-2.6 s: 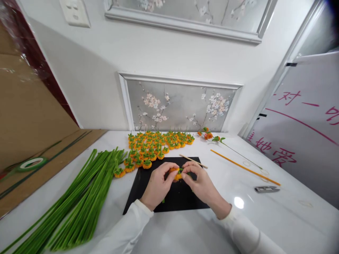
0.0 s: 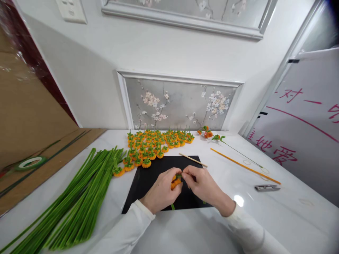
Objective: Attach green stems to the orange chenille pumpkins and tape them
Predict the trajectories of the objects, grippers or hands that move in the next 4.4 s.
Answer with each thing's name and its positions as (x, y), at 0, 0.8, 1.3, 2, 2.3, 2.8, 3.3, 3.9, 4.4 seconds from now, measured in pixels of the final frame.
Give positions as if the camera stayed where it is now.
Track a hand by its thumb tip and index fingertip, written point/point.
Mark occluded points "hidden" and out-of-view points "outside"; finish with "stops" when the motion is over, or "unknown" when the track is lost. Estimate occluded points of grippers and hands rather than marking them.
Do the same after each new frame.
orange chenille pumpkin: (175, 182) (173, 176) (171, 174) (175, 186) (176, 183) (177, 185) (176, 176) (174, 175) (178, 176)
green chenille stem: (179, 176) (182, 167) (177, 164) (181, 175) (182, 172) (182, 177) (183, 171) (185, 172) (194, 195)
left hand: (179, 183)/(185, 176) (183, 181)/(177, 156) (182, 176)/(180, 163) (183, 178)/(181, 189) (179, 169)/(181, 179) (183, 172)/(181, 184) (185, 180)/(184, 169) (180, 176)/(182, 175) (184, 187)/(184, 162)
right hand: (184, 174)/(184, 181) (187, 168)/(186, 166) (188, 168)/(184, 167) (186, 171)/(186, 174) (188, 169)/(188, 172) (187, 174)/(187, 180) (190, 169)/(189, 174) (194, 170)/(192, 175) (186, 176)/(181, 178)

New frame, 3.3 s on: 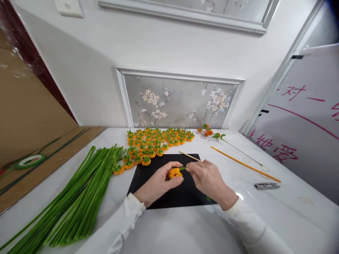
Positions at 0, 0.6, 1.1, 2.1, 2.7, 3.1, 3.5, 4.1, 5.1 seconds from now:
orange chenille pumpkin: (175, 174) (173, 173) (177, 175) (178, 171) (177, 167) (178, 167) (178, 170) (181, 174) (178, 172)
green chenille stem: (183, 169) (184, 170) (194, 193) (194, 194) (186, 190) (190, 169) (185, 172) (190, 174) (186, 173)
left hand: (184, 178)/(184, 167) (179, 174)/(181, 173) (184, 185)/(183, 160) (180, 171)/(179, 162) (177, 166)/(177, 158) (179, 173)/(181, 160) (182, 175)/(183, 165) (183, 181)/(187, 171) (181, 178)/(184, 167)
right hand: (189, 167)/(188, 172) (193, 168)/(192, 173) (186, 174)/(181, 176) (183, 172)/(180, 170) (183, 172)/(177, 164) (184, 171)/(182, 167) (183, 171)/(188, 180) (186, 178)/(199, 183) (185, 174)/(186, 175)

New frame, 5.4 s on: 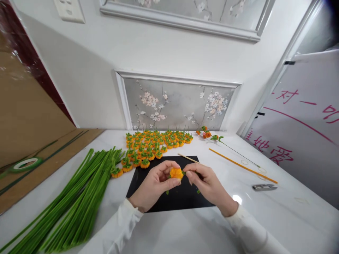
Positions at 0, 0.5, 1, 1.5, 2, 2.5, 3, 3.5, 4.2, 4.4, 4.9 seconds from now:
orange chenille pumpkin: (176, 174) (180, 167) (178, 168) (179, 171) (178, 170) (178, 172) (177, 171) (176, 174) (176, 179) (175, 179) (178, 175)
green chenille stem: (184, 173) (188, 168) (184, 155) (188, 160) (189, 163) (185, 179) (208, 169) (201, 165) (203, 168) (203, 167) (207, 170)
left hand: (181, 180)/(179, 169) (176, 172)/(173, 158) (178, 169)/(178, 163) (181, 172)/(183, 166) (181, 174)/(183, 167) (180, 173)/(182, 169) (179, 169)/(180, 165) (178, 172)/(183, 171) (181, 183)/(187, 182) (180, 182)/(186, 182) (181, 176)/(183, 165)
right hand: (189, 172)/(183, 176) (191, 167)/(189, 171) (184, 180)/(179, 180) (188, 175)/(183, 176) (188, 172)/(183, 174) (188, 170)/(182, 168) (184, 177)/(178, 179) (181, 181)/(175, 178) (183, 177)/(179, 178) (183, 179)/(179, 178) (187, 174)/(182, 175)

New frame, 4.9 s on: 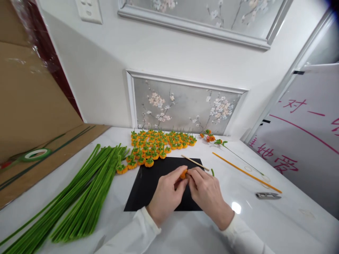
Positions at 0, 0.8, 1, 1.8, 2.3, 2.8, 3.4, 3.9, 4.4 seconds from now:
orange chenille pumpkin: (183, 174) (187, 180) (192, 173) (186, 177) (195, 174) (186, 174) (187, 176) (185, 176) (184, 175)
green chenille stem: (212, 172) (201, 181) (198, 183) (218, 167) (199, 166) (181, 164) (180, 167) (185, 166) (185, 167)
left hand: (186, 176)/(189, 165) (185, 181)/(197, 174) (190, 183)/(191, 160) (187, 180)/(194, 174) (186, 174)/(189, 163) (190, 178)/(189, 177) (186, 180)/(188, 180) (185, 178)/(186, 179) (183, 176)/(185, 174)
right hand: (191, 175)/(186, 175) (190, 175)/(189, 182) (193, 172)/(192, 177) (194, 173)/(189, 177) (194, 172)/(193, 177) (193, 175)/(189, 168) (192, 179)/(188, 173) (192, 180)/(187, 175) (193, 176)/(188, 165)

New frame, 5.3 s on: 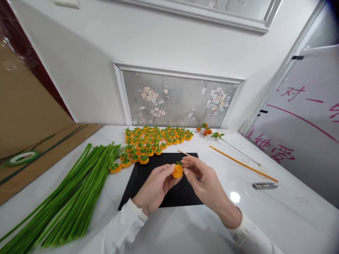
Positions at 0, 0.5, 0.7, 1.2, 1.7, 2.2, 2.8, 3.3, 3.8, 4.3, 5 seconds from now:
orange chenille pumpkin: (177, 171) (180, 171) (176, 170) (176, 169) (178, 166) (178, 167) (175, 165) (178, 168) (180, 170) (180, 171) (177, 172)
green chenille stem: (180, 163) (186, 167) (188, 169) (187, 171) (187, 174) (187, 178) (179, 172) (182, 173) (176, 154) (171, 153) (185, 160)
left hand: (178, 165)/(179, 171) (179, 166)/(181, 170) (176, 165)/(175, 165) (176, 162)/(176, 167) (181, 171)/(186, 163) (181, 169)/(184, 161) (175, 165)/(176, 163) (179, 172)/(179, 166) (180, 175)/(180, 161) (181, 175)/(182, 171) (181, 174)/(182, 174)
right hand: (187, 171)/(183, 160) (182, 174)/(179, 170) (187, 169)/(183, 159) (186, 172)/(180, 172) (187, 173)/(182, 173) (185, 176)/(181, 177) (185, 177)/(180, 183) (183, 176)/(181, 181) (187, 169)/(184, 165) (187, 174)/(181, 170) (184, 176)/(177, 174)

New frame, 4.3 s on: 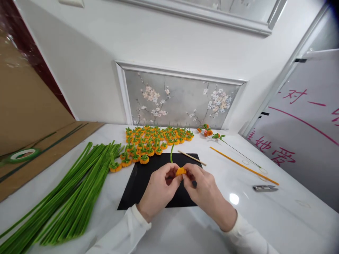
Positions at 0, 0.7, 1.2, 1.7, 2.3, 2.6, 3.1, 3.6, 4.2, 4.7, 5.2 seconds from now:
orange chenille pumpkin: (181, 171) (178, 173) (177, 173) (179, 169) (182, 173) (182, 172) (180, 170) (182, 169) (178, 167) (181, 165) (176, 165)
green chenille stem: (172, 153) (186, 160) (185, 157) (180, 157) (173, 153) (173, 155) (176, 154) (173, 153) (192, 170) (187, 168) (183, 170)
left hand: (181, 175)/(183, 172) (182, 174)/(182, 175) (177, 176)/(179, 175) (181, 172)/(184, 171) (181, 177)/(183, 175) (182, 174)/(182, 174) (182, 173)/(182, 171) (182, 173)/(183, 169) (176, 169)/(177, 163) (181, 168)/(179, 164) (177, 165)/(177, 163)
right hand: (187, 175)/(182, 170) (184, 177)/(178, 174) (183, 178)/(178, 174) (184, 172)/(180, 169) (186, 176)/(180, 170) (186, 174)/(180, 169) (186, 172)/(181, 168) (187, 172)/(182, 167) (186, 171)/(181, 160) (189, 171)/(186, 168) (185, 173)/(182, 167)

